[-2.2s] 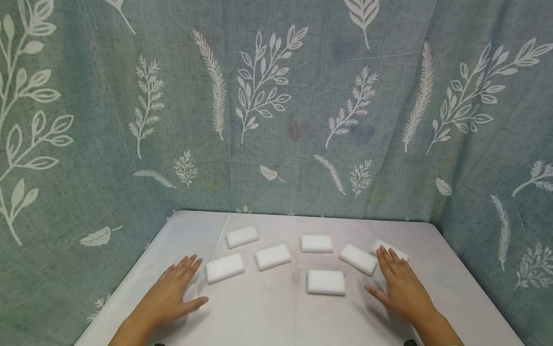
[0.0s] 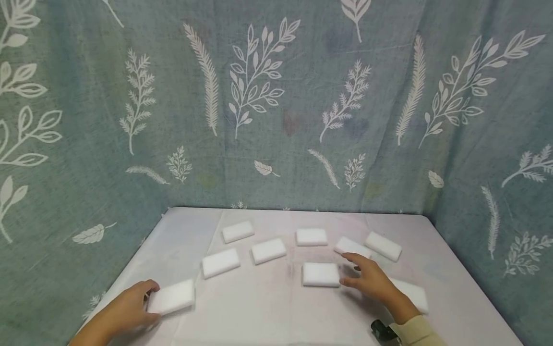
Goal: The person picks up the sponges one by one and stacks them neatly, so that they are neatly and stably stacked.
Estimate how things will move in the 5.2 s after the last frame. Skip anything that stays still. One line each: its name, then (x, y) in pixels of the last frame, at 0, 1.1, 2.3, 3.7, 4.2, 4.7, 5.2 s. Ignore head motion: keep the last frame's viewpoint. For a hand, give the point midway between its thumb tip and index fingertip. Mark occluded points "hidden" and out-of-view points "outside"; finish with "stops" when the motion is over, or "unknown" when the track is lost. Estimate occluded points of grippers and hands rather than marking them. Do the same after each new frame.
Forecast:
white rectangular sponge: (321, 274) (316, 276) (305, 284) (302, 292) stops
white rectangular sponge: (172, 297) (226, 275) (277, 268) (303, 277) stops
left hand: (153, 302) (208, 276) (257, 268) (282, 275) stops
right hand: (329, 265) (318, 276) (306, 283) stops

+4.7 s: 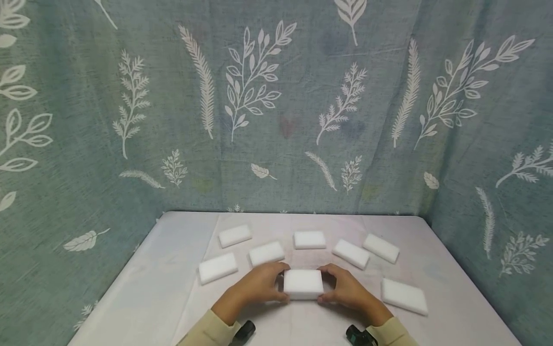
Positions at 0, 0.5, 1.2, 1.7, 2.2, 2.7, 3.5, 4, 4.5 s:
white rectangular sponge: (218, 268) (218, 268) (218, 268) (218, 268) (218, 268) (215, 270) (222, 267) (248, 270) (274, 274)
left hand: (280, 283) (279, 281) (246, 271) (214, 263) (200, 266) (194, 272) (202, 268) (225, 270) (249, 272)

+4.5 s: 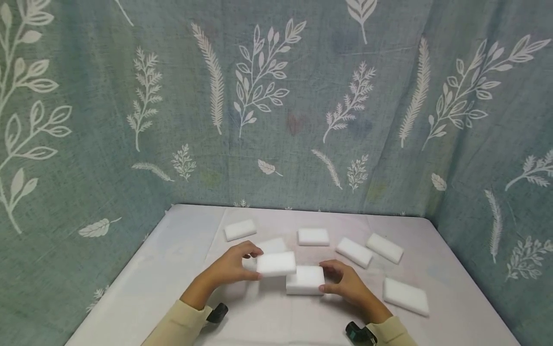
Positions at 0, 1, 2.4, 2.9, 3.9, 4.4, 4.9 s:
white rectangular sponge: (276, 264) (302, 270) (308, 272) stops
left hand: (253, 265) (278, 269) (284, 271) (284, 274) (285, 274) (271, 265) (254, 252)

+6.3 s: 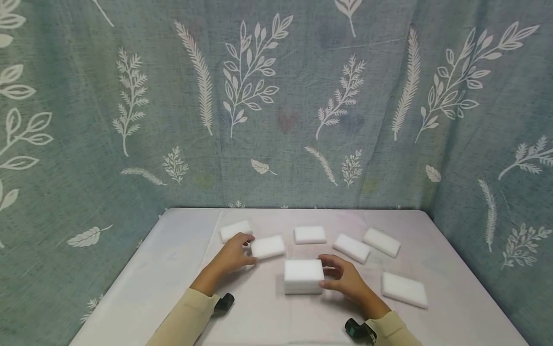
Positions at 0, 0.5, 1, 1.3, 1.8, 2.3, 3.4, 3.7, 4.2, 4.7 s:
white rectangular sponge: (267, 247) (271, 246) (279, 249) (284, 252) (290, 257) (298, 261) (305, 266) stops
left hand: (247, 249) (250, 247) (257, 249) (261, 252) (267, 258) (274, 261) (281, 265) stops

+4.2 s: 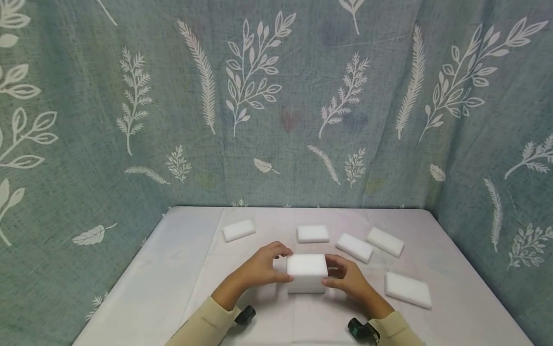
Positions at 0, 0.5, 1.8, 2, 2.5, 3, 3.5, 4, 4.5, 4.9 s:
white rectangular sponge: (239, 230) (239, 230) (239, 230) (239, 230) (239, 230) (239, 229) (239, 228) (247, 229) (257, 229) (264, 230)
left hand: (284, 266) (281, 264) (230, 226) (228, 227) (221, 229) (220, 230) (221, 229) (229, 229) (239, 231) (245, 232)

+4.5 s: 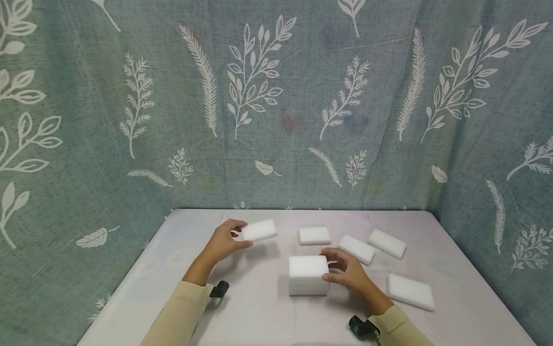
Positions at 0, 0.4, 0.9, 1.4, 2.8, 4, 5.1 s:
white rectangular sponge: (258, 231) (265, 232) (276, 240) (290, 249) (308, 259) stops
left hand: (240, 233) (247, 234) (257, 242) (269, 249) (286, 259) stops

